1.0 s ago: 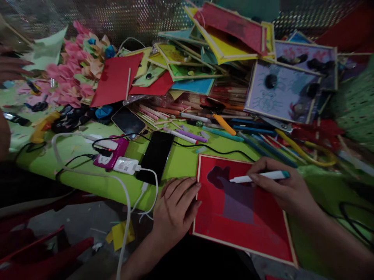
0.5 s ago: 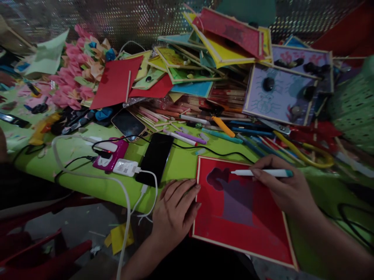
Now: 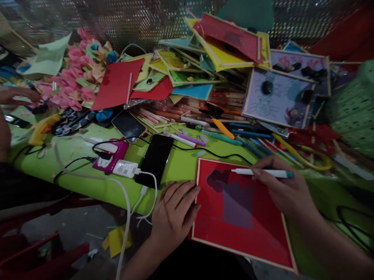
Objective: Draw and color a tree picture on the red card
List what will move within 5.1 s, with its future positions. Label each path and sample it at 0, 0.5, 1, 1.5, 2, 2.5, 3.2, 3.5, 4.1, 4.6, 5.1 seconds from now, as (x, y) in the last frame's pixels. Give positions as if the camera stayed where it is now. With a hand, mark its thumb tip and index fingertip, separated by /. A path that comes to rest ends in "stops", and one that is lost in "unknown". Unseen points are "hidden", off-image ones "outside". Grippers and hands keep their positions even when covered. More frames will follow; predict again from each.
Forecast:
white marker with teal end: (262, 173) (260, 177) (258, 181) (260, 179) (262, 173) (262, 174) (258, 182) (261, 178) (264, 173) (262, 176) (259, 183)
right hand: (250, 166)/(255, 173) (247, 171)/(252, 177) (245, 175)/(249, 181) (246, 174)/(251, 179) (250, 167)/(254, 173) (250, 168)/(254, 175) (246, 177)/(250, 183) (247, 173)/(252, 178) (251, 167)/(256, 173) (249, 171)/(254, 177) (245, 177)/(250, 182)

